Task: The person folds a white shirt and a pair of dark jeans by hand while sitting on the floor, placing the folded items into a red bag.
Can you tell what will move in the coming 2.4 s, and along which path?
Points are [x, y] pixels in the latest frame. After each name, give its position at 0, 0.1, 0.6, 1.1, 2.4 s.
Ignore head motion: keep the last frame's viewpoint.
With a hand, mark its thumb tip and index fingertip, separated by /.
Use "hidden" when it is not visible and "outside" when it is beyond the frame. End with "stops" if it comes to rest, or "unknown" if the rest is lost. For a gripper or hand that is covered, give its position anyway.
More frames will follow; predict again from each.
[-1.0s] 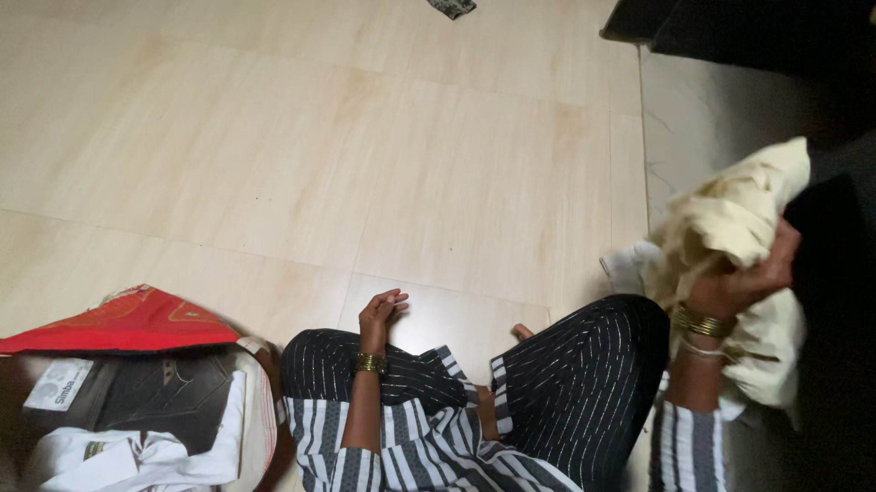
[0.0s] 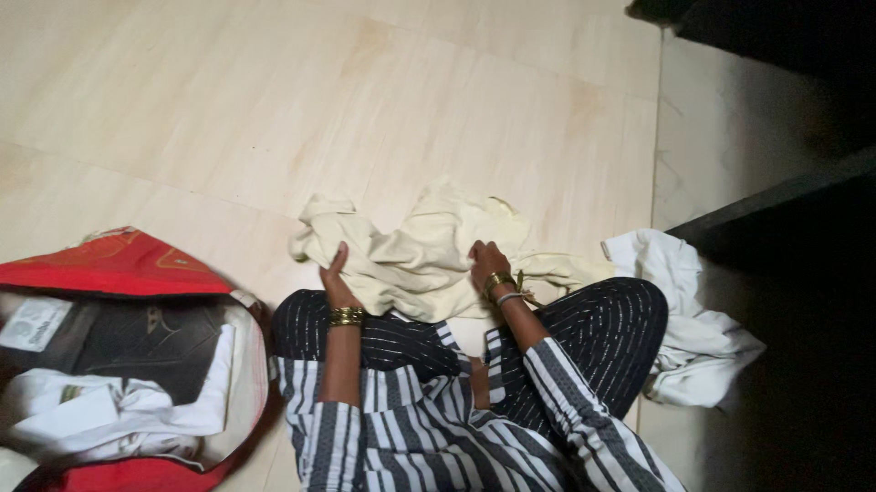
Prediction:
cream-colored shorts: [418, 260] [411, 251] [416, 228] [406, 236] [438, 221]
left hand: [346, 245]/[335, 230] [324, 228]/[302, 216] [302, 246]/[253, 247] [366, 251]/[363, 237] [292, 237]/[300, 236]
right hand: [479, 260]/[475, 249] [488, 240]/[481, 239] [559, 209]/[564, 198] [503, 212]/[536, 192] [596, 142]/[592, 134]

